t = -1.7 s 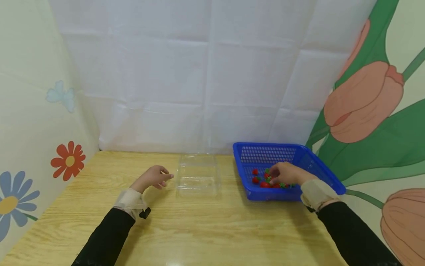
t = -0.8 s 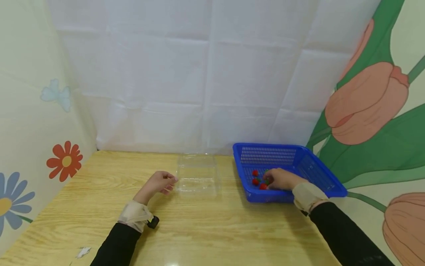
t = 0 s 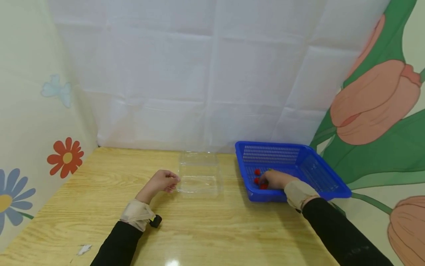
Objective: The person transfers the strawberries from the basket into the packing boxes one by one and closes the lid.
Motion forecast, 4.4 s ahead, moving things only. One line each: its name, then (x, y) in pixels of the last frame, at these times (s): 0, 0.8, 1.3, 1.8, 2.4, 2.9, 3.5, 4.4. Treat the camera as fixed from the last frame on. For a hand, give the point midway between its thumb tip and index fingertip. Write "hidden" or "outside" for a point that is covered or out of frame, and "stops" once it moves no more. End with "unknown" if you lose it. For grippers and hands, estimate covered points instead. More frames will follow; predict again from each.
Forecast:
large red strawberry: (264, 186) (267, 176) (253, 162) (215, 173) (204, 181) (201, 185) stops
right hand: (272, 189) (273, 180) (259, 164) (222, 175) (211, 183) (208, 186) (209, 188) (209, 183)

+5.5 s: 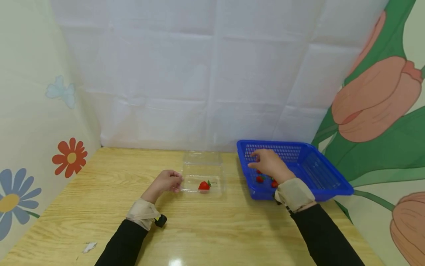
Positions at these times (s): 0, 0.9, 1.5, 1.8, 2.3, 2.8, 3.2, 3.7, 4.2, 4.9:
small red strawberry: (260, 180) (260, 180) (259, 180) (258, 180) (259, 179) (255, 165) (229, 158) (199, 172) (193, 179) (190, 184)
right hand: (257, 162) (266, 176) (267, 180) (267, 183) (269, 184) (263, 168) (236, 161) (207, 175) (200, 182) (200, 186)

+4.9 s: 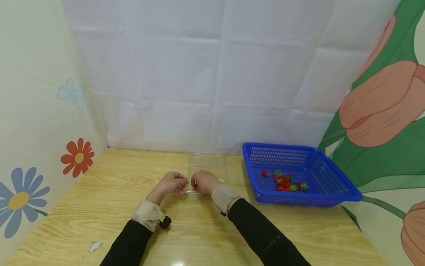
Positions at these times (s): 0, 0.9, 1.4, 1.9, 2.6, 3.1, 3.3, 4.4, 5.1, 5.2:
small red strawberry: (265, 174) (265, 174) (265, 174) (265, 174) (265, 174) (265, 174) (265, 174) (263, 174) (257, 163) (256, 161)
right hand: (204, 189) (206, 188) (214, 178) (242, 159) (268, 156) (271, 165) (274, 169) (274, 177) (276, 169) unknown

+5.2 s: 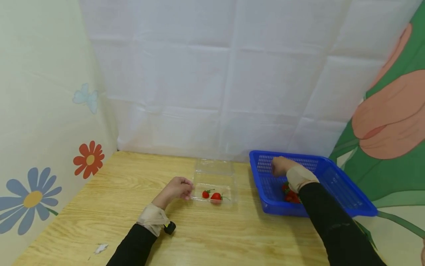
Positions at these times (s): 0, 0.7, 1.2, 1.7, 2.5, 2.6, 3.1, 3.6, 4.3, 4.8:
small red strawberry: (263, 169) (255, 155) (224, 162) (205, 179) (201, 188) (201, 189) stops

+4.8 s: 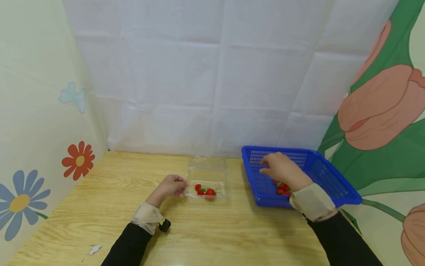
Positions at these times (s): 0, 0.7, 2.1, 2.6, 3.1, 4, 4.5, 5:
small red strawberry: hidden hidden hidden hidden (278, 189) (274, 172) (242, 163) (220, 173)
right hand: (268, 171) (288, 189) unknown

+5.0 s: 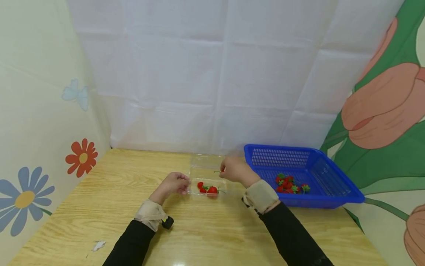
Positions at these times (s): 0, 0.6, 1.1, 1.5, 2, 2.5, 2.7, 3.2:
small red strawberry: (222, 171) (217, 182) hidden hidden hidden hidden (216, 186) (217, 185)
right hand: (229, 176) (227, 183) (226, 184) (225, 184) (224, 185) (224, 184) (224, 183) (226, 173)

